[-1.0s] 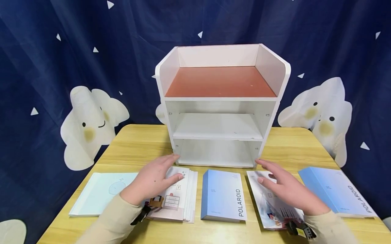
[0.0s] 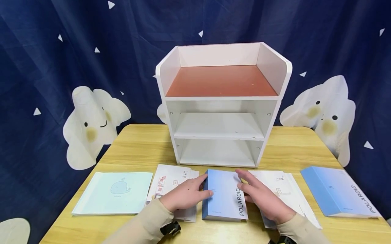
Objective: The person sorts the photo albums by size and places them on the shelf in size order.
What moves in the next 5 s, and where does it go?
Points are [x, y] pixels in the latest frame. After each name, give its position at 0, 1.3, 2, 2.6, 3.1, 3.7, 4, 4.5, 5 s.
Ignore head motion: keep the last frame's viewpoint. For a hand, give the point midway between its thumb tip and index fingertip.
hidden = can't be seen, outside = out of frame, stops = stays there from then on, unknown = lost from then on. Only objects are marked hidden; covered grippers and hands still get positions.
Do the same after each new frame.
blue Polaroid photo album: [225, 195] [223, 181] [209, 151] [199, 113] [196, 99] [198, 94] [196, 92] [194, 89] [193, 86]
left hand: [209, 183] [210, 171] [188, 144] [172, 118] [166, 106] [162, 104] [174, 111] [175, 112] [178, 115]
right hand: [237, 177] [237, 175] [233, 146] [229, 117] [219, 107] [217, 106] [216, 108] [208, 116] [212, 114]

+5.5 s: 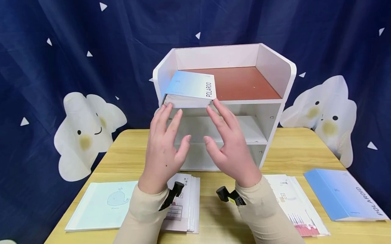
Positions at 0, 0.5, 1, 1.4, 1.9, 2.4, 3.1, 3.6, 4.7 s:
white album with bedroom illustration: [180, 203] [180, 203] [180, 203] [180, 203] [180, 203] [180, 203] [180, 203] [174, 202] [189, 198]
left hand: [183, 123] [186, 122] [188, 124] [190, 125] [182, 132] [166, 153] [159, 175] [165, 186] [175, 181]
right hand: [207, 122] [200, 122] [200, 121] [200, 121] [206, 134] [205, 166] [205, 182] stops

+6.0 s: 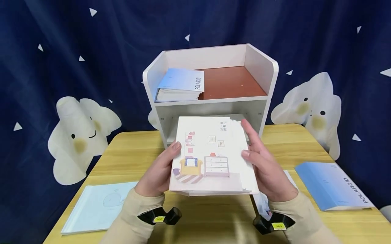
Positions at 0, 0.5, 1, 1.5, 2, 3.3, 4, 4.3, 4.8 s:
white album with bedroom illustration: [211, 155] [231, 126] [243, 113] [241, 110] [238, 138] [237, 144] [233, 133] [232, 129] [231, 127]
left hand: [186, 143] [200, 109] [209, 99] [210, 97] [211, 128] [215, 138] [215, 136] [215, 143] [219, 156]
right hand: [242, 136] [267, 109] [273, 98] [268, 97] [262, 120] [226, 191] [215, 165] [219, 162] [242, 155]

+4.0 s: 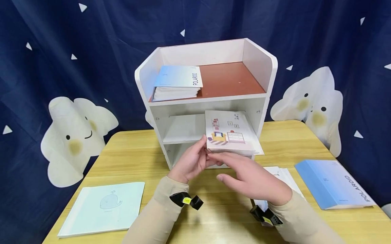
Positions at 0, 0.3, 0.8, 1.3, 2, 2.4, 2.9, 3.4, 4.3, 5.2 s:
white album with bedroom illustration: [231, 133] [230, 128] [229, 127] [228, 122] stops
pale blue whale album: [104, 208] [104, 208] [104, 208] [104, 208] [104, 208] [104, 208] [111, 207] [112, 205] [160, 197] [208, 193]
left hand: [212, 136] [212, 143] [216, 157] [217, 149] [211, 150] [172, 163] [118, 193] [117, 197] [166, 188] [214, 185]
right hand: [211, 166] [216, 163] [240, 155] [239, 148] [234, 154] [229, 158] [229, 159] [230, 161] [229, 166] [230, 171]

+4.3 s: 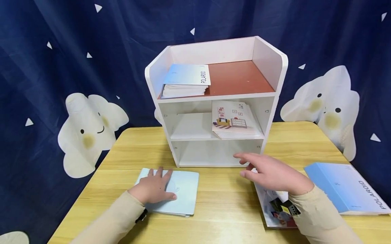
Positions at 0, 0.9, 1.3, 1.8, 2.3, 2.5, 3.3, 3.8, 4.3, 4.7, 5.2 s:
pale blue whale album: [166, 192] [213, 191] [212, 192] [212, 192] [209, 188] [209, 188] [207, 187] [217, 174] [219, 169] [219, 161] [218, 162]
left hand: [172, 184] [219, 184] [208, 176] [178, 165] [180, 175] [186, 179] [186, 178] [191, 169] [191, 170] [190, 168] [189, 167]
right hand: [235, 165] [236, 170] [234, 176] [240, 171] [242, 171] [242, 172] [237, 176] [240, 173] [246, 168] [251, 167] [243, 167]

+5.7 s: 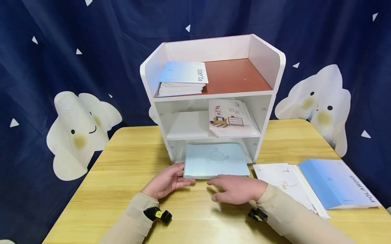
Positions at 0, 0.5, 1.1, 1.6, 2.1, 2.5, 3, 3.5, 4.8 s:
pale blue whale album: [216, 161] [214, 157] [216, 154] stops
white album with tent illustration: [290, 189] [290, 189] [290, 189] [290, 189] [285, 192] [286, 192] [271, 195] [240, 198] [214, 197]
left hand: [186, 166] [182, 165] [203, 182] [199, 176] [186, 178] [185, 180] [186, 182] unknown
right hand: [209, 191] [207, 187] [225, 179] [228, 176] [265, 181] [265, 182] [252, 185] [225, 190] [232, 168]

